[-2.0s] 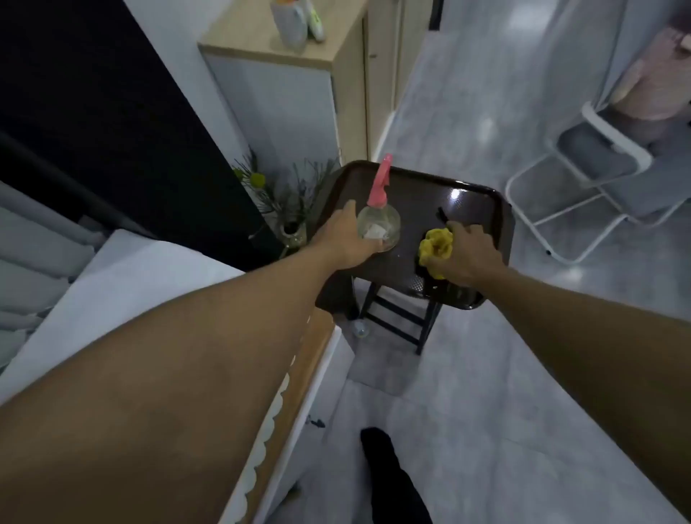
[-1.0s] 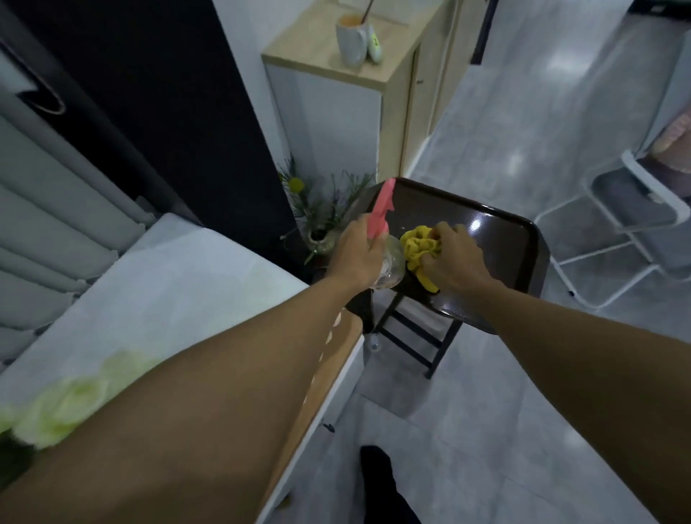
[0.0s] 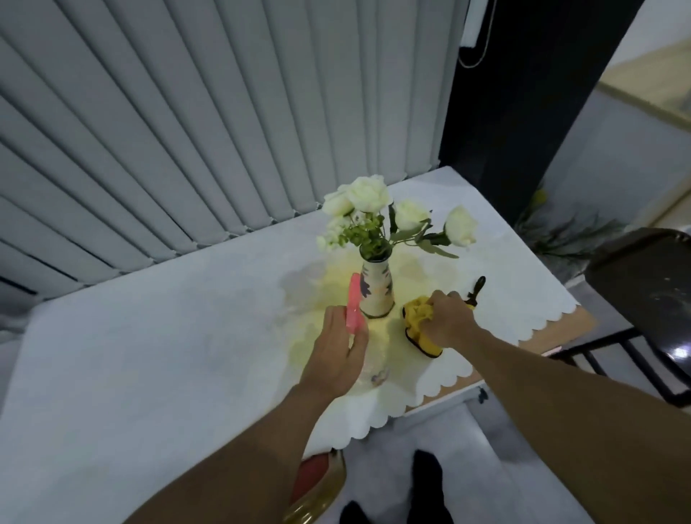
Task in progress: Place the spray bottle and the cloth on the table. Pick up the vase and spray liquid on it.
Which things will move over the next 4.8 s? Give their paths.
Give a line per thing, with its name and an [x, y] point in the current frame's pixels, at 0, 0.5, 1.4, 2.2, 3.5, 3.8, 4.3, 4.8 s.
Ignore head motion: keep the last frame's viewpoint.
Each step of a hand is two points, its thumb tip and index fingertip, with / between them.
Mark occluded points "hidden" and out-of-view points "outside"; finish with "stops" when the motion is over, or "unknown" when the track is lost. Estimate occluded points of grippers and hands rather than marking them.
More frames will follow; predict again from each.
clear spray bottle with pink trigger: [361, 339] [350, 330] [338, 328] [339, 335] [340, 341] stops
left hand: [360, 321]/[359, 326] [353, 312]/[341, 293] [356, 280]/[344, 273] [352, 282]/[353, 286] [353, 283]/[357, 270] [355, 281]/[358, 266] [354, 280]/[363, 267] [358, 283]/[366, 275]
right hand: [428, 320]/[433, 307] [377, 292]/[404, 268] [361, 240]/[373, 227] [348, 243]/[363, 234] [353, 243]/[373, 236] [348, 245]/[374, 235] [351, 245]/[369, 238] [359, 249]/[378, 229]

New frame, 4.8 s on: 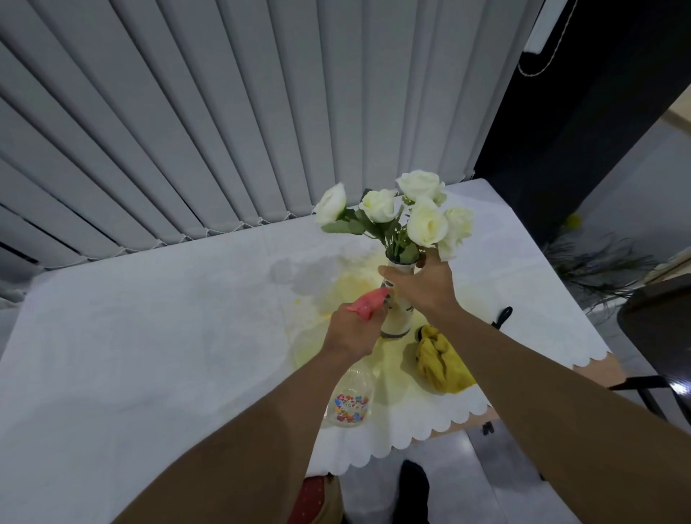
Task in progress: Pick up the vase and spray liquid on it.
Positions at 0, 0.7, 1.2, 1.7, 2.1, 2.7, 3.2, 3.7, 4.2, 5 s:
clear spray bottle with pink trigger: [354, 363] [350, 366] [350, 360] [349, 366] [350, 364] [350, 360] [350, 362] [323, 332] [294, 339] [296, 336]
left hand: [379, 303]/[387, 295] [373, 303]/[379, 288] [368, 299]/[375, 284] [374, 306]/[370, 330] [377, 305]/[385, 295] [376, 300]/[388, 299] [379, 302]/[380, 310] [331, 295]/[337, 301] [317, 311]/[269, 323] [407, 276]/[394, 273]
right hand: [385, 268]/[407, 247] [389, 264]/[406, 250] [382, 265]/[403, 253] [391, 261]/[402, 255] [384, 266]/[401, 262] [375, 264]/[398, 261] [378, 269]/[403, 259] [385, 269]/[410, 262] [380, 271]/[407, 263] [386, 274]/[406, 270]

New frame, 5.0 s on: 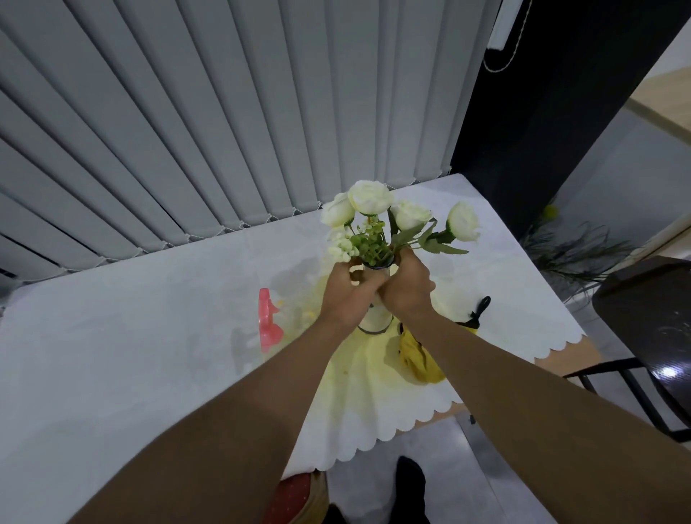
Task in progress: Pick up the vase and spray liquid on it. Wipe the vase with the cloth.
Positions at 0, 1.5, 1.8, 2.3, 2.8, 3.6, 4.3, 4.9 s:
yellow cloth with black trim: [422, 355] [391, 303] [396, 324] [396, 296] [395, 303] [390, 298] [396, 308] [390, 336]
blue and white vase with white roses: [375, 298] [372, 284] [379, 286] stops
left hand: [383, 270]/[371, 268] [391, 231]/[374, 234] [400, 235]/[383, 237] [402, 241]/[381, 237] [408, 245]/[391, 247] [397, 249]/[386, 249] [403, 243]/[390, 245] [409, 253]/[388, 253]
right hand: [362, 268]/[383, 264] [379, 307]/[390, 290] [384, 325]/[393, 318] [383, 294]/[392, 286] [386, 300]/[392, 293] [383, 295]/[390, 283] [386, 305]/[396, 309] [387, 333]/[403, 347]

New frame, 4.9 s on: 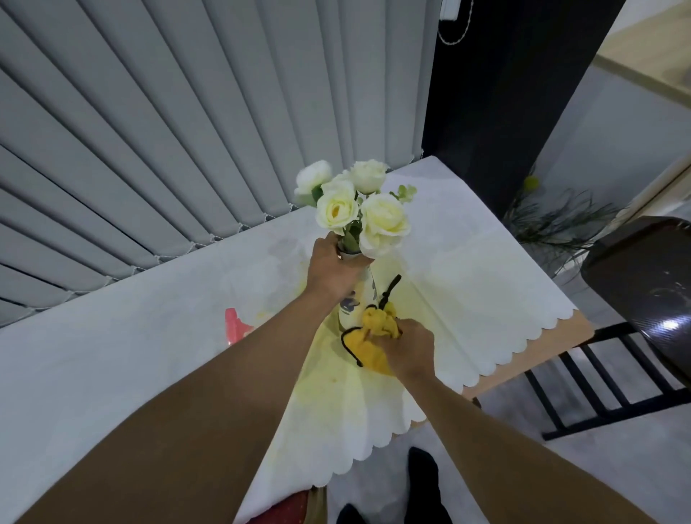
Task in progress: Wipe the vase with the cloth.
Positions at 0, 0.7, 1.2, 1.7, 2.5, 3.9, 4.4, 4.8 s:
yellow cloth with black trim: [374, 338] [374, 337] [363, 300] [366, 303] [361, 311] [366, 336] [361, 318] [365, 302]
left hand: [380, 249]/[361, 252] [373, 245]/[347, 231] [368, 247]/[356, 239] [388, 248]/[367, 253] [371, 281]/[338, 263] [382, 247]/[360, 248] [365, 243]/[354, 255] [393, 243]/[360, 246]
right hand: [371, 335]/[389, 347] [373, 337]/[387, 339] [366, 297]/[368, 288] [370, 302]/[375, 300] [366, 296]/[374, 293] [370, 331]/[381, 335] [369, 324]/[370, 313] [368, 299]/[372, 296]

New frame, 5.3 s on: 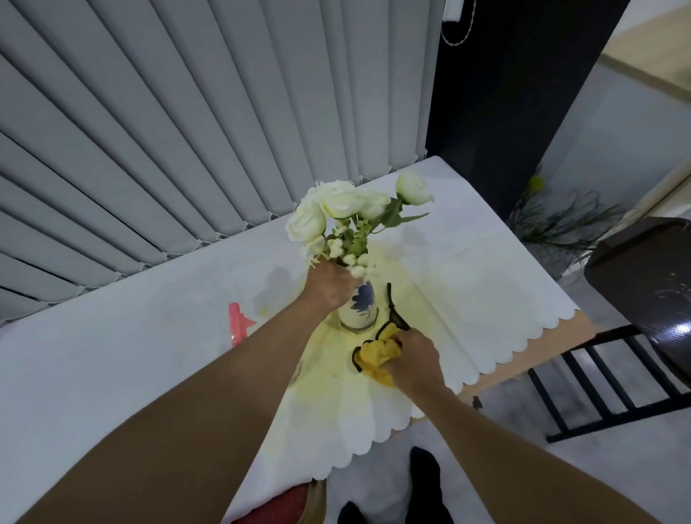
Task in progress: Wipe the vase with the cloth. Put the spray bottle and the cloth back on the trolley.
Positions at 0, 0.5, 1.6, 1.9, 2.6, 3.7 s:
clear spray bottle with pink trigger: [250, 348] [250, 348] [277, 349] [326, 369] [665, 300] hidden
yellow cloth with black trim: [379, 353] [378, 355] [378, 355] [397, 361] outside outside
blue and white vase with white roses: [356, 294] [346, 279] [342, 276] [342, 276] [342, 276] hidden
left hand: [364, 271]/[361, 272] [346, 276]/[332, 265] [298, 338]/[283, 333] [355, 355]/[339, 326] [638, 299]/[666, 247] unknown
right hand: [397, 359]/[393, 353] [393, 358]/[388, 352] [389, 351]/[390, 351] [387, 345]/[403, 344] outside outside

